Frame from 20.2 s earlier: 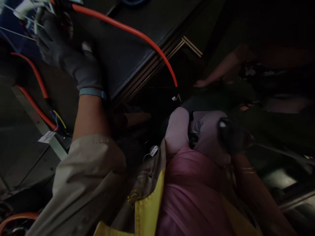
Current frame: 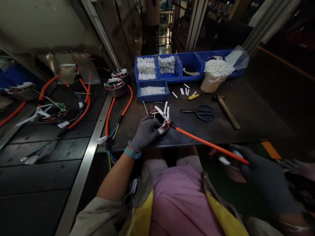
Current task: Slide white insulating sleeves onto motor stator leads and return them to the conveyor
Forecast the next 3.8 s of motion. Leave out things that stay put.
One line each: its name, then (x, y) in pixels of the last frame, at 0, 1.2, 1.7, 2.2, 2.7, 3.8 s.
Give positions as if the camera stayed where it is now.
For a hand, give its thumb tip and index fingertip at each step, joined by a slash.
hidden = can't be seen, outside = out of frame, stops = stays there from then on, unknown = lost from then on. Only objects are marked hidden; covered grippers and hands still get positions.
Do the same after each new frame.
motor stator with orange cable: (158, 121) (153, 124) (156, 126) (156, 126) (156, 127) (153, 129)
left hand: (165, 128)/(159, 131) (160, 131)/(158, 134) (162, 133)/(161, 133) (160, 138)/(160, 127) (162, 136)/(160, 128) (160, 134)/(164, 132)
right hand: (225, 161)/(220, 151) (210, 77)/(213, 73) unknown

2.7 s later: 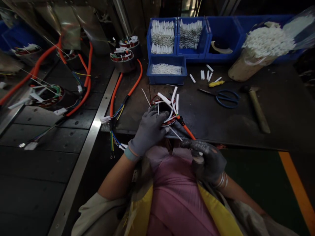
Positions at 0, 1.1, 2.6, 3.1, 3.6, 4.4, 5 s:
motor stator with orange cable: (164, 113) (161, 116) (169, 108) (172, 99) (169, 113) (168, 118) (167, 117)
wide white insulating sleeve: (218, 79) (218, 79) (218, 79) (218, 79) (208, 94) (185, 132) (170, 132)
left hand: (169, 126)/(169, 116) (168, 124)/(173, 121) (181, 96)/(171, 102) (179, 100)/(178, 103) (176, 118)/(174, 118) (162, 115)/(168, 112) (157, 115)/(162, 110)
right hand: (194, 154)/(185, 147) (172, 125)/(170, 123) (154, 160)/(155, 163) (197, 156)/(186, 157) (217, 79)/(220, 78) (188, 134)/(192, 134) (176, 139)/(170, 136)

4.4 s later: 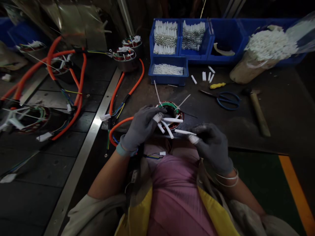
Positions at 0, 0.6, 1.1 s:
wide white insulating sleeve: (184, 132) (169, 132) (162, 140)
right hand: (188, 135)/(191, 135) (176, 139)/(170, 136) (170, 147)/(168, 138)

